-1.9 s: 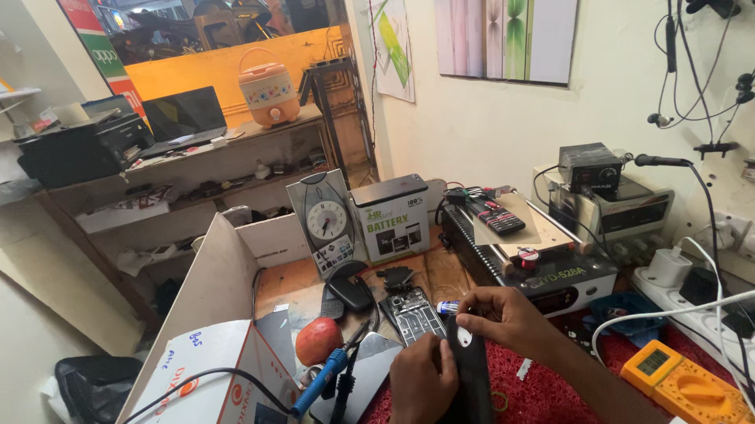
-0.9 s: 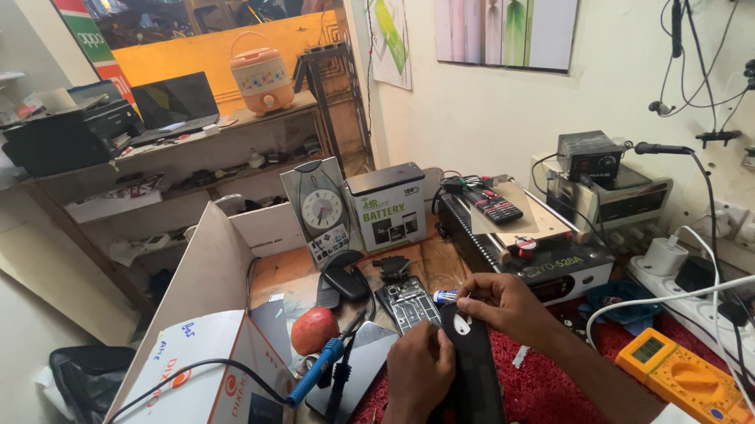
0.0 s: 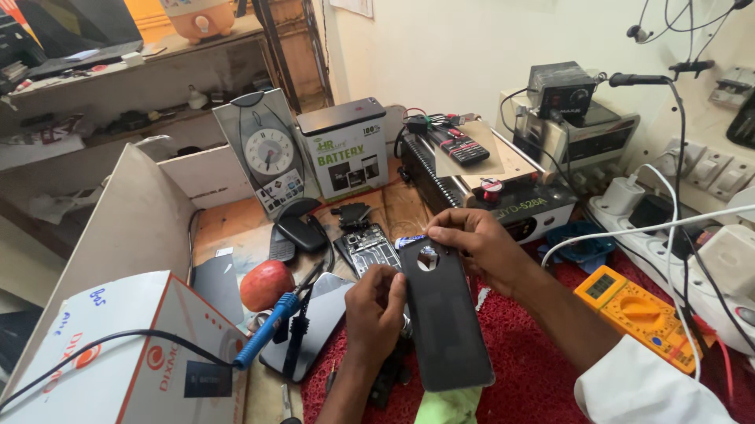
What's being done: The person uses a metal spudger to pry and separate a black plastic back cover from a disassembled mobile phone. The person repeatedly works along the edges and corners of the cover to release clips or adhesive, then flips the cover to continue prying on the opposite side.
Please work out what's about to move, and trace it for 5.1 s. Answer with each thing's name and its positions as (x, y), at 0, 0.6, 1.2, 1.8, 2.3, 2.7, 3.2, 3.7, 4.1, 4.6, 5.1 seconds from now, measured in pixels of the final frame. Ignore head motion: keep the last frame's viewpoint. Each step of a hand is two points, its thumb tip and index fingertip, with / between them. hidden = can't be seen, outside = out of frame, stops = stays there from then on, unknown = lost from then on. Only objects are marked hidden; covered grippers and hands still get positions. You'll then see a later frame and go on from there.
black phone back cover: (444, 314) (418, 319) (438, 336) (438, 325) (447, 318) (445, 322) (448, 327) (451, 325) (418, 286) (412, 289) (396, 282)
metal tweezer-like pry tool: hidden (478, 293) (476, 299) (474, 302) (476, 298) hidden hidden hidden hidden (468, 297) (477, 317)
left hand: (401, 275)/(400, 284) (393, 270)/(404, 276) (394, 270)/(401, 278) (406, 277)/(411, 282) (409, 276)/(409, 275) (412, 284)/(409, 281) (415, 286)/(405, 286) (411, 282)/(403, 284) (384, 271)/(386, 279) (377, 280)/(394, 301) (361, 274)/(381, 291)
right hand: (434, 232)/(428, 235) (432, 243)/(422, 243) (429, 258)/(424, 262) (421, 268)/(412, 264) (423, 256)/(418, 255) (418, 262)/(416, 263) (418, 265)/(414, 267) (421, 260)/(414, 261) (428, 211)/(422, 215) (437, 258)/(427, 253) (432, 288)/(438, 298)

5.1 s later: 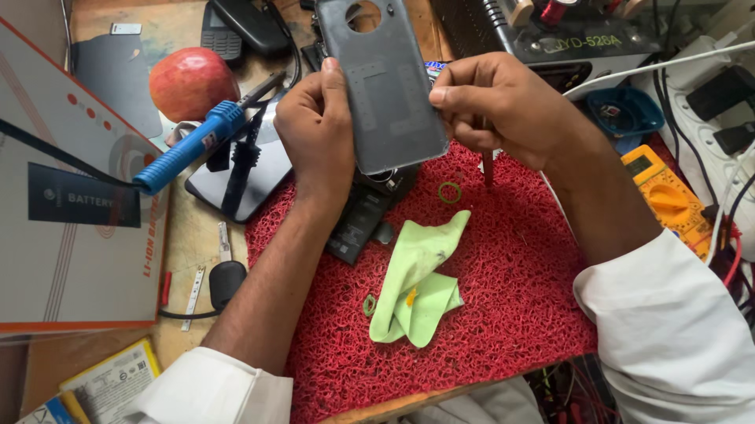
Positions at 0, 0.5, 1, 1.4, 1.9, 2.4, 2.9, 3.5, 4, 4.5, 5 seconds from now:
black phone back cover: (382, 80) (349, 66) (333, 74) (345, 83) (345, 89) (350, 101) (348, 100) (342, 95) (336, 85) (335, 84) (349, 93)
metal tweezer-like pry tool: (486, 147) (454, 135) (444, 126) (417, 135) (411, 144) (403, 162) (399, 162) (401, 155) (406, 142) (410, 140) (411, 152)
left hand: (330, 58)/(356, 95) (340, 65)/(347, 57) (315, 65)/(320, 55) (323, 72)/(324, 56) (324, 75)/(328, 63) (326, 86)/(329, 76) (322, 85)/(326, 77) (317, 83)/(323, 79) (312, 79)/(318, 69) (311, 76)/(314, 70) (322, 77)/(320, 70)
right hand: (435, 98)/(439, 115) (422, 125)/(419, 131) (428, 135)/(411, 124) (411, 153)/(399, 132) (402, 163)/(394, 143) (397, 179)/(383, 162) (391, 177)/(378, 161) (391, 171)/(383, 151) (395, 156)/(393, 138) (399, 157)/(397, 135) (398, 165)/(397, 149)

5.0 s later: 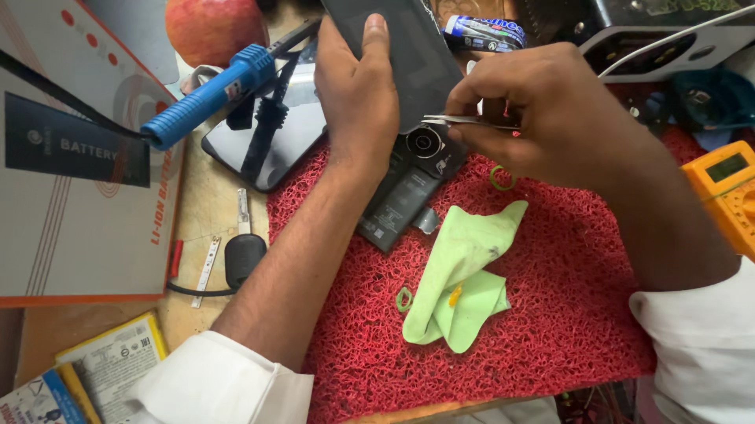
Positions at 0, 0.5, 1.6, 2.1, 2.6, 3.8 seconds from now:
black phone back cover: (401, 45) (404, 55) (403, 51) (397, 53) (395, 53) (368, 30)
metal tweezer-like pry tool: (471, 121) (453, 129) (469, 114) (450, 124) (445, 125) (452, 107)
left hand: (373, 20)/(371, 13) (375, 26)/(380, 19) (371, 23)/(375, 16) (367, 26)/(373, 21) (363, 25)/(371, 21) (343, 17)/(345, 8)
right hand: (452, 135)/(455, 116) (441, 145)/(447, 128) (447, 132)/(453, 114) (432, 138)/(434, 121) (425, 136)/(435, 122) (430, 114)/(440, 98)

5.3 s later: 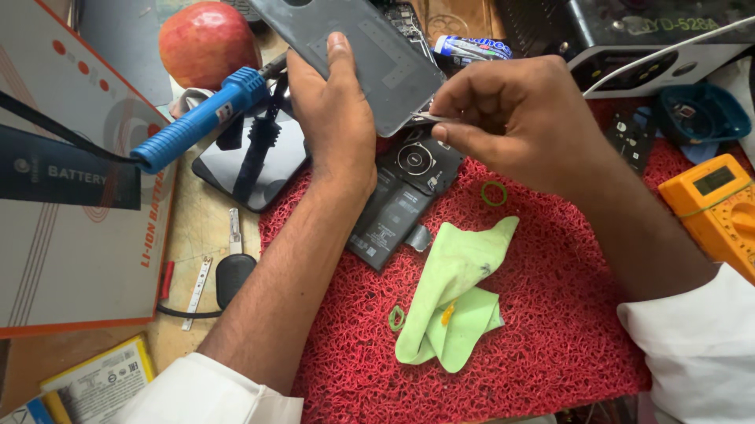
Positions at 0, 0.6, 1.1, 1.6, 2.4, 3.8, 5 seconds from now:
black phone back cover: (359, 49) (360, 48) (363, 48) (364, 49) (362, 51) (376, 36) (395, 97)
metal tweezer-like pry tool: (454, 120) (452, 126) (453, 128) (453, 130) (448, 131) (487, 71) (469, 116)
left hand: (333, 37)/(336, 28) (335, 34)/(335, 21) (339, 34)/(338, 23) (341, 31)/(340, 21) (343, 32)/(343, 25) (369, 30)/(376, 13) (384, 80)/(392, 69)
right hand: (437, 131)/(439, 117) (436, 137)/(443, 121) (429, 138)/(439, 124) (432, 144)/(439, 127) (428, 139)/(435, 123) (476, 76)/(479, 61) (453, 123)/(451, 105)

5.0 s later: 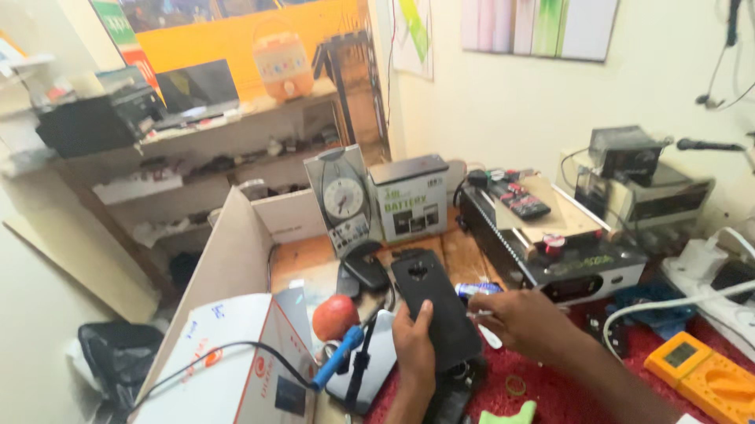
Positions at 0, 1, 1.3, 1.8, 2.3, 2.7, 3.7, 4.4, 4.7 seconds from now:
black phone back cover: (436, 309) (436, 274) (433, 272) (446, 278) stops
metal tweezer-like pry tool: (484, 313) (480, 276) (476, 277) (488, 281) (485, 280) (490, 273) (492, 268) hidden hidden
left hand: (428, 302)/(432, 293) (426, 265)/(432, 258) (426, 264)/(433, 258) (439, 269)/(442, 263) (438, 272)/(444, 262) (439, 267)/(444, 260) (443, 268)/(452, 265) stops
right hand: (475, 320)/(471, 308) (473, 283)/(469, 271) (472, 283)/(467, 270) (479, 289)/(479, 282) (472, 285)/(482, 285) (474, 278)/(476, 272) (480, 273)/(486, 270) (486, 289)/(495, 285) (483, 294)/(496, 292)

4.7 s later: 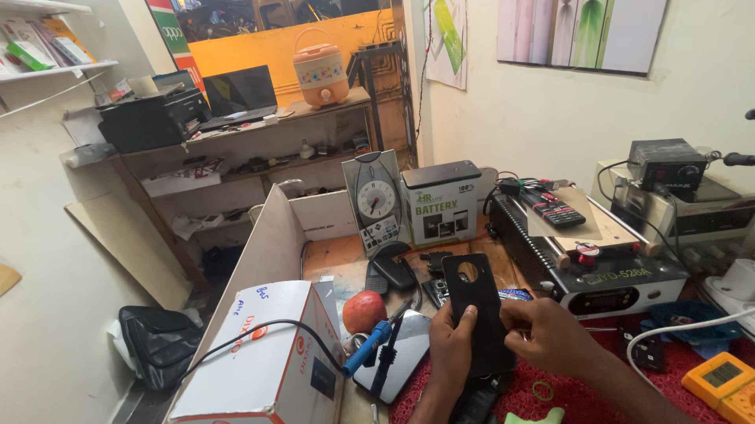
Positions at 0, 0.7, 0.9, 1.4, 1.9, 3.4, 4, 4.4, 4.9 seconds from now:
left hand: (471, 308)/(479, 309) (472, 308)/(478, 309) (472, 307)/(479, 309) (476, 304)/(481, 300) (489, 316)/(441, 270) (490, 326)/(484, 324) (490, 332)/(483, 331) stops
right hand: (512, 337)/(526, 336) (506, 340)/(504, 333) (508, 339)/(509, 334) (512, 329)/(510, 329) (508, 328)/(499, 318) (504, 340)/(488, 320) (510, 339)/(503, 326) (514, 336)/(514, 331) (513, 337)/(516, 327)

